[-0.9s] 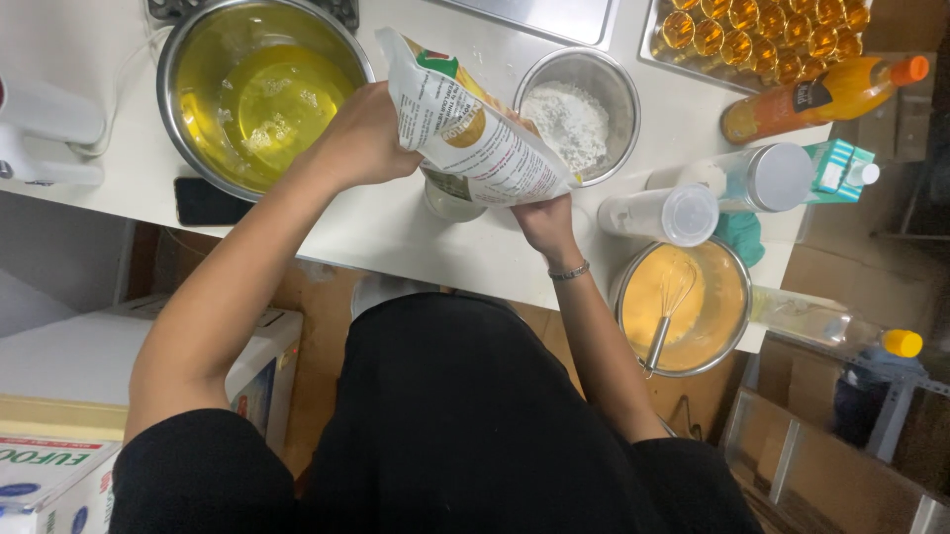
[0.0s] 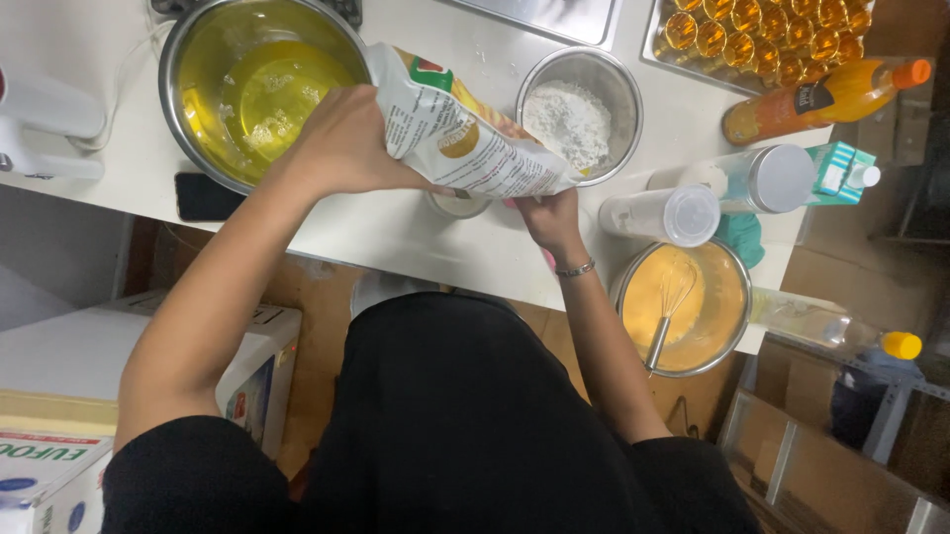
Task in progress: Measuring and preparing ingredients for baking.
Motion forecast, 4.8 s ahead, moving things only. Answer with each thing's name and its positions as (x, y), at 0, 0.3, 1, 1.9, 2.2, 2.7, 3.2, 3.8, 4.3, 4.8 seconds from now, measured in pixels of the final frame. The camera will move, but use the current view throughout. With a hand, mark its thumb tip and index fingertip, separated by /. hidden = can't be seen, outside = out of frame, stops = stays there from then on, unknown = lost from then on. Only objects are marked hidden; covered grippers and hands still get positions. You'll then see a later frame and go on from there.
white and yellow printed powder bag: (466, 136) (477, 137) (475, 138) (441, 138) (407, 142) (411, 134) (447, 121) (452, 122) (463, 108) (442, 176)
left hand: (441, 195)/(435, 130) (453, 190)/(439, 131) (437, 159)/(438, 134) (396, 141)/(373, 88) (275, 151)/(255, 67) (391, 160)/(387, 101) (452, 177)/(446, 117) (477, 175)/(466, 122) (452, 125)/(454, 110) (475, 195)/(469, 129)
right hand: (507, 189)/(517, 155) (501, 189)/(520, 139) (503, 193)/(522, 141) (512, 186)/(517, 157) (510, 184)/(505, 169) (507, 189)/(512, 160) (507, 192)/(509, 167) (526, 176)/(507, 169) (495, 183)/(506, 161) (505, 173)/(508, 159)

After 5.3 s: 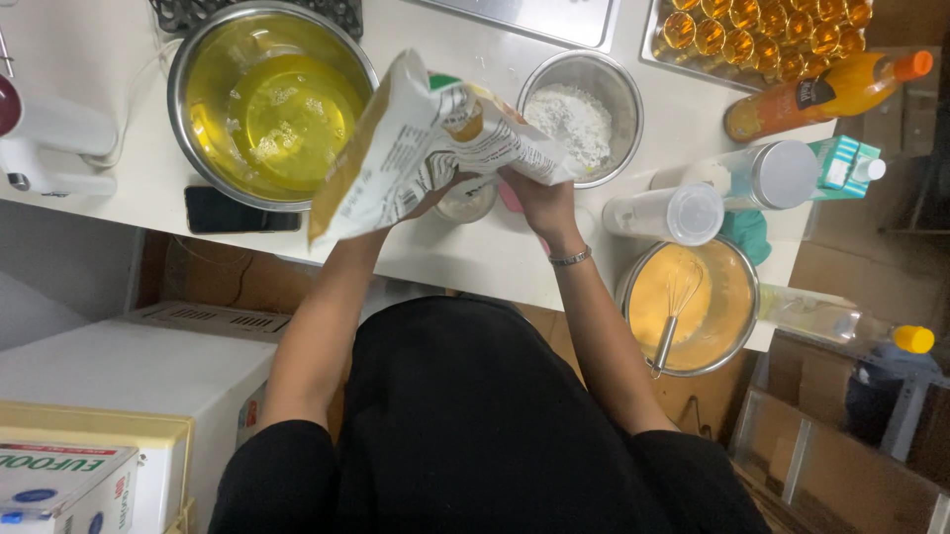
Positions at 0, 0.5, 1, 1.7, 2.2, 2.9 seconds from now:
white and yellow printed powder bag: (426, 145) (426, 211) (419, 174) (422, 169) (430, 143) (427, 187)
left hand: (471, 187)/(470, 140) (449, 193)/(453, 156) (453, 184)/(446, 152) (384, 224)/(382, 192) (368, 239)/(368, 207) (432, 186)/(432, 157)
right hand: (501, 171)/(512, 136) (509, 180)/(515, 170) (495, 175)/(498, 156) (484, 175)/(495, 143) stops

